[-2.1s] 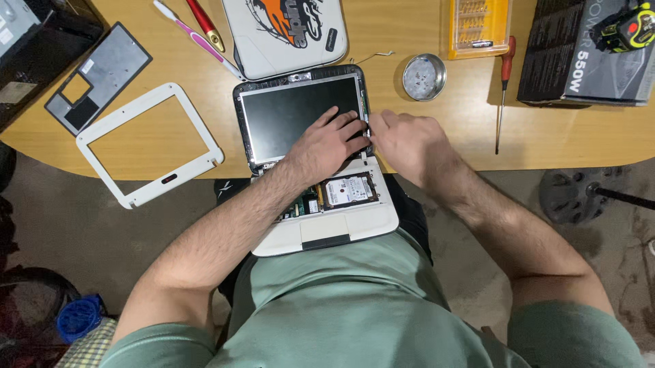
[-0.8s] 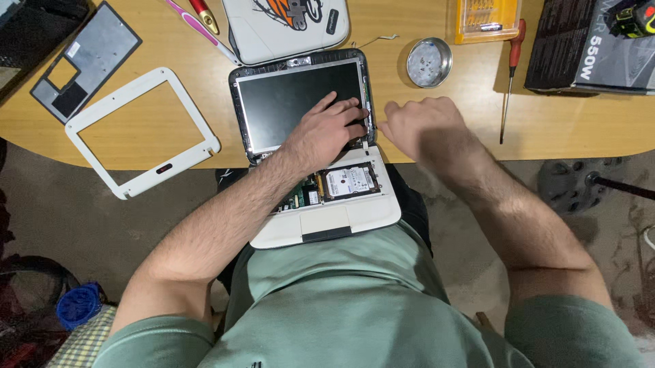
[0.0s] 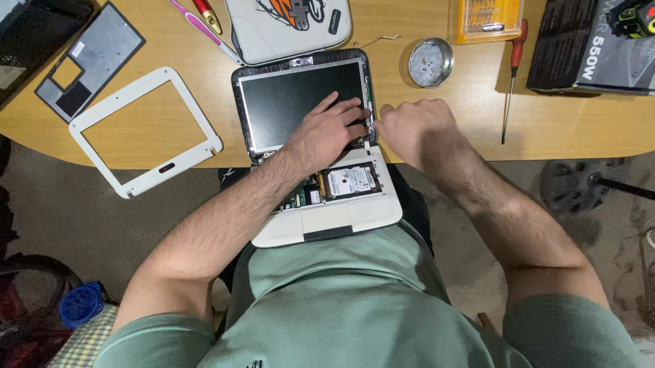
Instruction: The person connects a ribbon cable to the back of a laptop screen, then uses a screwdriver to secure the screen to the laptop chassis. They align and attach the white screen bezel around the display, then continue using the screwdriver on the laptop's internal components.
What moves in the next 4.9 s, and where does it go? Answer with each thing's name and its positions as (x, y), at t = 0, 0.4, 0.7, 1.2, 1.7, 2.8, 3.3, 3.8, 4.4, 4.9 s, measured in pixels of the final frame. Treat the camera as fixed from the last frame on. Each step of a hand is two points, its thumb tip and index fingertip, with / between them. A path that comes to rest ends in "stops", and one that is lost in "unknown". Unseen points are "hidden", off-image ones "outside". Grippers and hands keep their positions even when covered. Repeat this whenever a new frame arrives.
white laptop with exposed internals: (315, 149) (315, 149) (315, 149) (315, 149) (314, 152) (310, 128) (312, 120) stops
orange-handled screwdriver: (380, 124) (381, 123) (382, 123) (396, 122) (406, 123) (398, 105) (406, 95) (410, 89) (396, 116) (399, 121)
left hand: (364, 137)/(366, 136) (363, 138)/(366, 136) (363, 139)/(365, 137) (352, 142)/(366, 137) (260, 162)/(241, 146) (236, 132)/(239, 118) (234, 114)/(244, 110) (235, 116)/(234, 108) (210, 178)/(189, 160) (202, 181)/(192, 164)
right hand: (390, 130)/(395, 133) (387, 128)/(389, 130) (382, 127)/(384, 127) (390, 125)/(390, 121) (389, 132)/(393, 136) (378, 114)/(389, 123) (384, 99)/(395, 107) (401, 93)/(395, 102) (394, 124)/(410, 112) (369, 154)/(365, 144)

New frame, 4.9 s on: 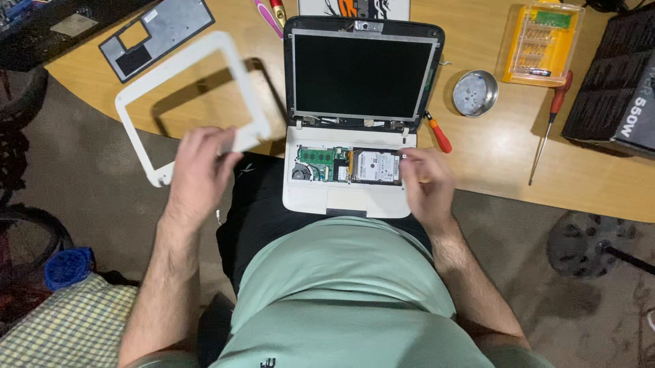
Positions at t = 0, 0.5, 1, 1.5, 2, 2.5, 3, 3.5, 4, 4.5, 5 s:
white screen bezel: (192, 107) (362, 89) (362, 77) (359, 77) stops
left hand: (240, 157)/(235, 138) (348, 173)/(357, 162) (288, 126)/(287, 114) (289, 123)/(285, 106) (295, 123)/(294, 104) (292, 126)/(293, 105) (313, 128)/(292, 96) (332, 125)/(289, 84) (295, 128)/(296, 100) (287, 38)/(287, 20) (288, 32)/(287, 20)
right hand: (404, 164)/(403, 154) (414, 150)/(417, 131) (421, 116)/(430, 98) (414, 126)/(436, 91) (417, 133)/(437, 92) (411, 135)/(422, 110) (391, 135)/(421, 102) (379, 126)/(428, 88) (413, 129)/(421, 100) (434, 60)/(435, 45) (440, 39)/(436, 34)

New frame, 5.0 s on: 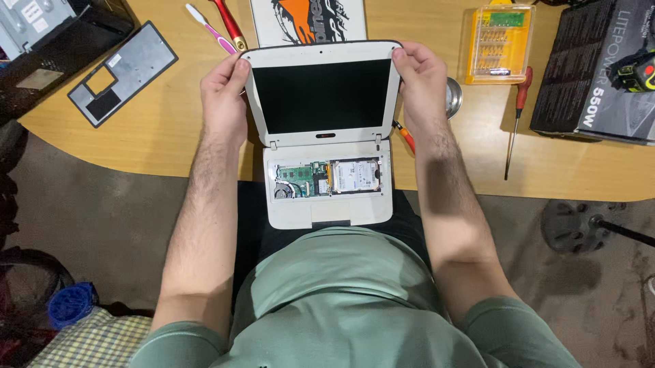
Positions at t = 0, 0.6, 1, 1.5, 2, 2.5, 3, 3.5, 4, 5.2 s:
left hand: (247, 65)/(246, 52) (302, 49)/(306, 39) (307, 47)/(311, 46) (334, 47)/(334, 52) (302, 49)/(308, 48) (361, 42)/(362, 47) (372, 45)/(370, 43) (378, 37)/(380, 46) (387, 41)/(392, 42) (251, 81)/(264, 73)
right hand: (396, 55)/(392, 50) (358, 48)/(355, 39) (347, 48)/(349, 46) (352, 53)/(348, 47) (354, 52)/(349, 46) (366, 58)/(369, 42) (380, 54)/(381, 41) (391, 51)/(387, 42) (401, 52)/(397, 47) (395, 78)/(388, 67)

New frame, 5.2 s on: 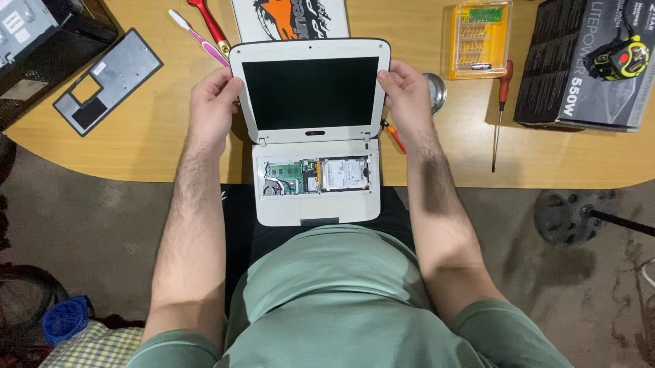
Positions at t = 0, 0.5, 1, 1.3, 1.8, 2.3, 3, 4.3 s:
orange-handled screwdriver: (394, 135) (394, 135) (394, 135) (394, 135) (394, 135) (394, 135) (418, 154) (347, 170)
gray metal cover plate with cutout: (107, 82) (107, 82) (107, 82) (107, 82) (107, 82) (107, 82) (107, 82) (114, 104)
left hand: (238, 85)/(251, 76) (236, 56)/(251, 46) (254, 111)/(259, 107) (259, 146)/(258, 124) (270, 149)/(260, 122) (259, 143)/(257, 129) (251, 135)/(256, 121) (144, 135)/(121, 119)
right hand: (381, 76)/(373, 66) (385, 50)/(375, 55) (388, 102)/(391, 85) (382, 142)/(383, 119) (360, 146)/(377, 118) (393, 144)/(402, 129) (417, 162)/(415, 155) (358, 166)/(356, 168)

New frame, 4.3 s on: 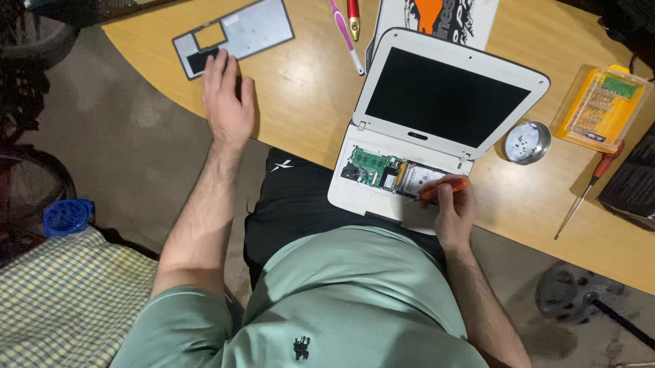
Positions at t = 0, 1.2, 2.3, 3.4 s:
orange-handled screwdriver: (438, 188) (443, 194) (457, 206) (472, 219)
gray metal cover plate with cutout: (233, 37) (285, 84) (312, 96) (312, 96)
left hand: (247, 77)/(231, 53) (292, 104)/(291, 103) (389, 180)/(393, 174) (415, 200)/(418, 194)
right hand: (447, 187)/(439, 187) (447, 192)/(442, 190) (443, 210)/(459, 205) (448, 214)/(480, 217)

